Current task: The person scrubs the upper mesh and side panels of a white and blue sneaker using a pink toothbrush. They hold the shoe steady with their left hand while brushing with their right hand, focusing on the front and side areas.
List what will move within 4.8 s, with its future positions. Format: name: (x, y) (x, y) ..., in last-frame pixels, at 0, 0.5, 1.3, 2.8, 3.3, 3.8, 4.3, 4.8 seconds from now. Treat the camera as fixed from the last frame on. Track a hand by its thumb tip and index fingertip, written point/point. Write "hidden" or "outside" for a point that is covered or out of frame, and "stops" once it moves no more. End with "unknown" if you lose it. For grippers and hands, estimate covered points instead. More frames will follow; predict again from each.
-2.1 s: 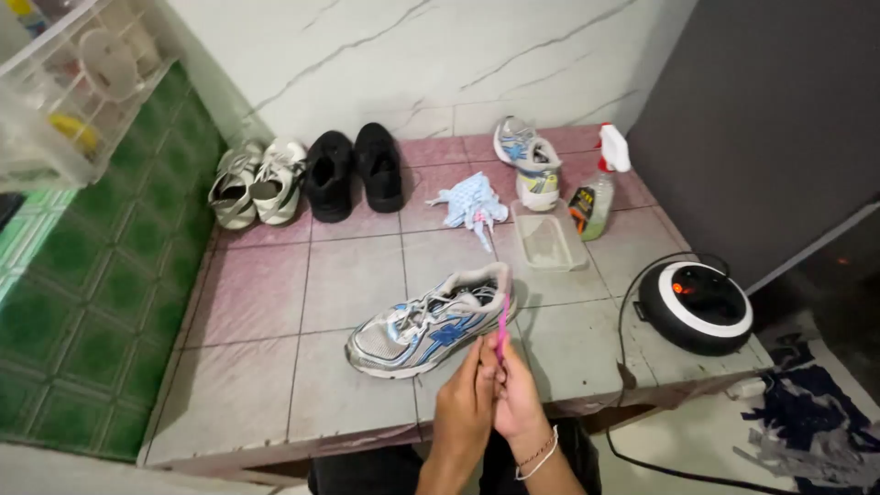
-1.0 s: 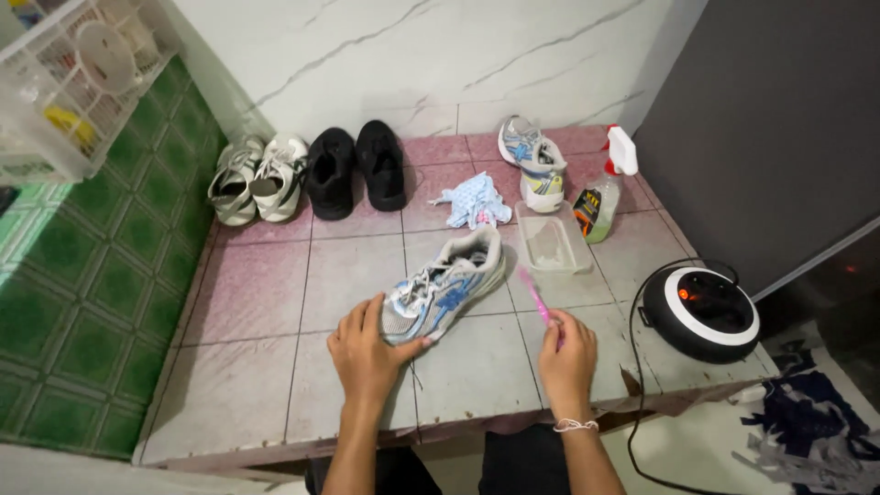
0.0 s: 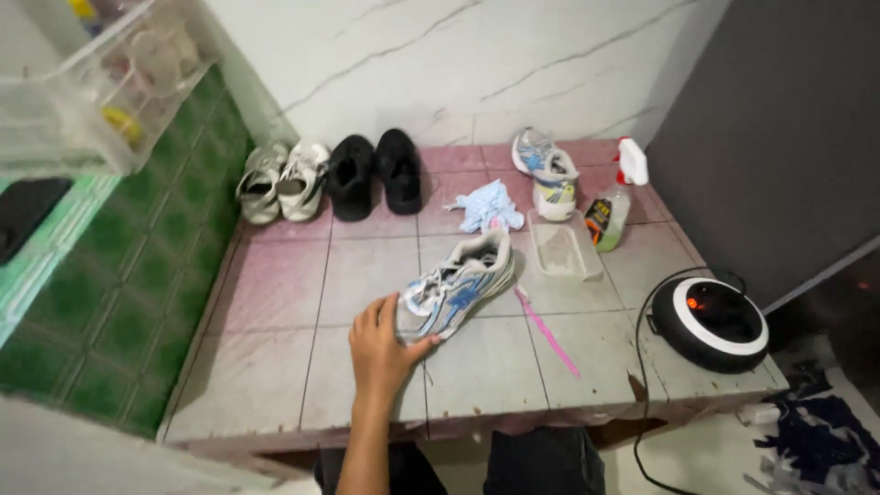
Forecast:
pink toothbrush: (547, 331) (547, 331) (547, 331) (471, 317) (466, 310) (474, 309) (462, 310) (463, 312)
left hand: (439, 339)/(396, 294) (432, 339)/(391, 299) (437, 343)/(390, 297) (419, 323)/(389, 290) (417, 326)/(369, 287) (414, 325)/(361, 287) (413, 324)/(370, 291) (416, 332)/(372, 301)
right hand: (363, 486)/(370, 482) (379, 335)/(382, 298) (436, 387)/(431, 378) (501, 331)/(482, 325) (491, 330)/(476, 321) stops

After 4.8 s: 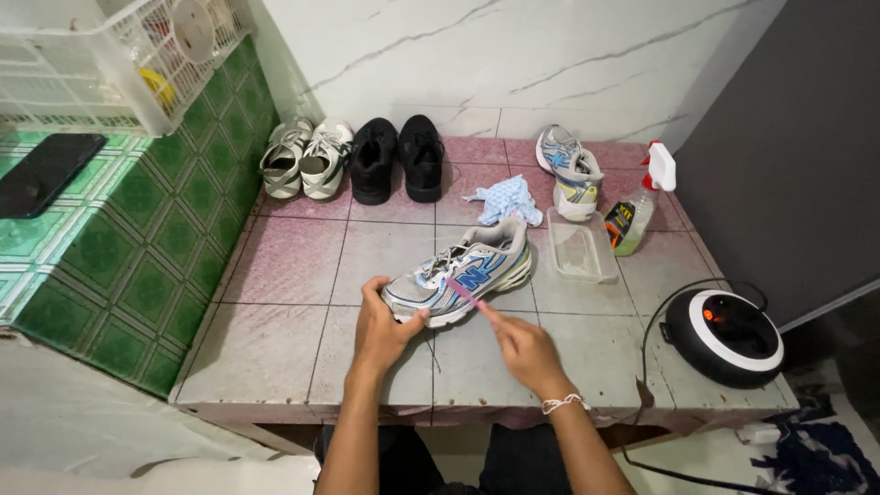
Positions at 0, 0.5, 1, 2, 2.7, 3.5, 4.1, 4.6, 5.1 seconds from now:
pink toothbrush: (477, 301) (477, 303) (479, 311) (504, 296) (497, 295) (528, 289) (487, 311) stops
left hand: (428, 317)/(386, 283) (422, 325)/(391, 281) (419, 330)/(397, 283) (409, 318)/(397, 283) (385, 294)/(373, 272) (398, 299)/(379, 274) (401, 304)/(389, 284) stops
right hand: (506, 325)/(488, 308) (508, 327)/(489, 306) (505, 332)/(486, 310) (512, 326)/(500, 308) (515, 323)/(503, 300) (532, 316)/(526, 291) (503, 333)/(491, 314) stops

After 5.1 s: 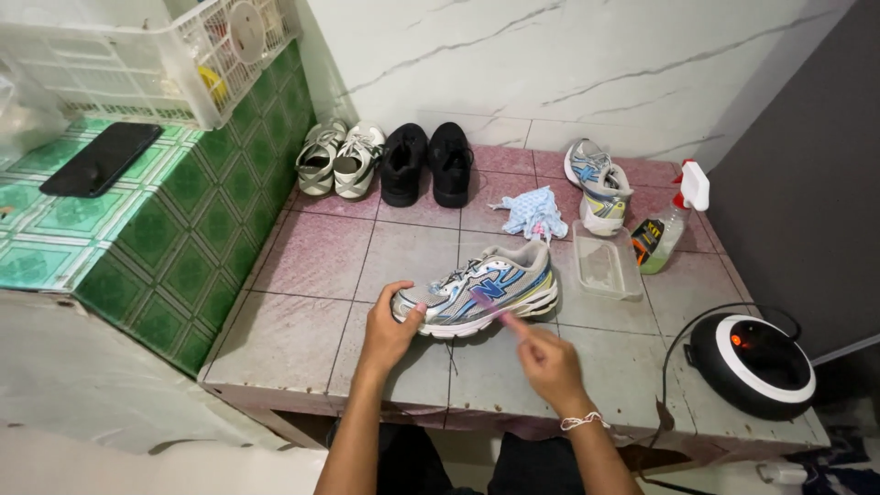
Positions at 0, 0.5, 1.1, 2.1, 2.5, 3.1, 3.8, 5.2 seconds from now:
left hand: (424, 307)/(414, 287) (430, 318)/(417, 289) (436, 323)/(413, 294) (440, 330)/(412, 284) (445, 340)/(414, 279) stops
right hand: (520, 344)/(504, 319) (524, 338)/(512, 311) (519, 345)/(505, 317) (523, 337)/(509, 313) (524, 341)/(509, 318) (517, 349)/(497, 332) (523, 345)/(507, 325) (531, 336)/(521, 311)

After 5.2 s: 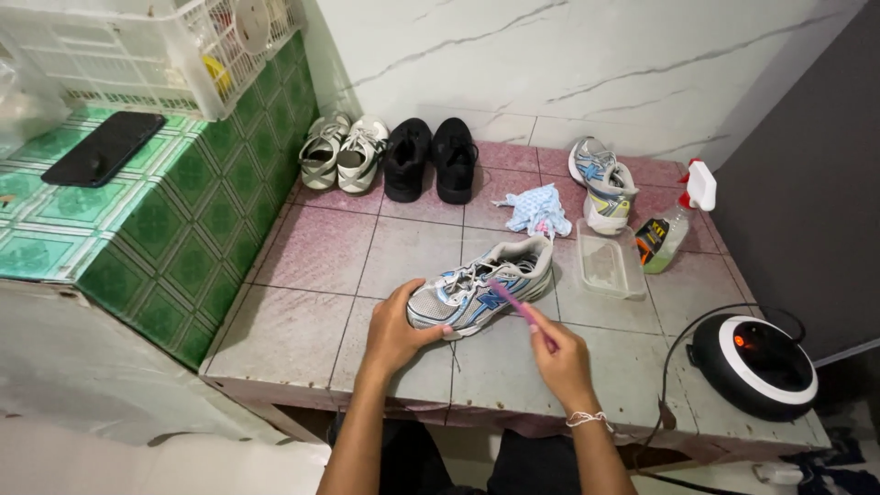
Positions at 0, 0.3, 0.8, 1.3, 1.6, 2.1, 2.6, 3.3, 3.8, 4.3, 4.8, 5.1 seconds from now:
pink toothbrush: (523, 312) (516, 319) (517, 319) (568, 292) (563, 289) (600, 290) (615, 283) (520, 314) (501, 329) (508, 329) stops
right hand: (533, 335)/(523, 310) (525, 341)/(513, 319) (536, 333)/(528, 310) (570, 318)/(571, 294) (568, 319)/(567, 294) (599, 318)/(603, 288) (618, 306)/(618, 271) (540, 335)/(528, 308) (524, 351)/(505, 330) (527, 349)/(510, 329) stops

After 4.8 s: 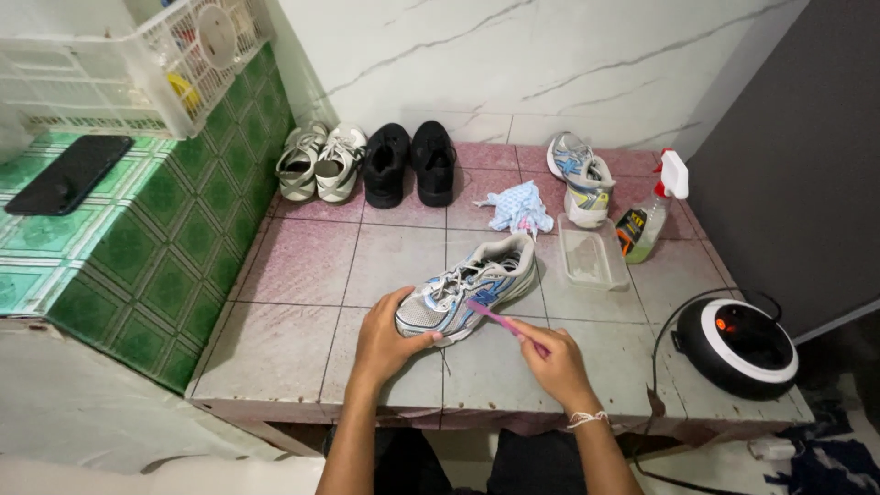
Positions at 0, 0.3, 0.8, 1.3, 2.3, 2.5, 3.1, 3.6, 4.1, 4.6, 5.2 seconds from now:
pink toothbrush: (505, 326) (504, 325) (518, 313) (518, 311) (495, 327) (501, 321) (508, 315) (525, 313) (536, 308) (538, 309) (532, 315)
right hand: (521, 347)/(505, 327) (516, 347)/(501, 325) (528, 335)/(516, 311) (529, 337)/(518, 317) (517, 342)/(503, 322) (518, 341)/(503, 321) (527, 337)/(516, 316) (537, 338)/(526, 317) (545, 331)/(540, 311) (548, 332)/(542, 308) (544, 334)/(537, 314)

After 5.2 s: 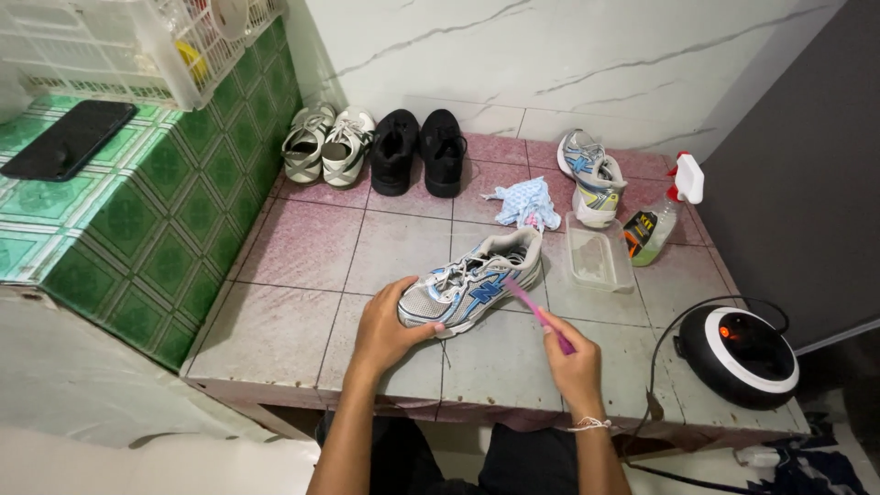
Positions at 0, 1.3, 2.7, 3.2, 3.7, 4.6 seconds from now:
pink toothbrush: (538, 313) (537, 314) (539, 316) (626, 288) (599, 277) (503, 327)
right hand: (548, 333)/(542, 312) (546, 333)/(539, 311) (550, 333)/(540, 313) (627, 313)/(625, 290) (599, 305)/(599, 280) (518, 348)/(502, 329)

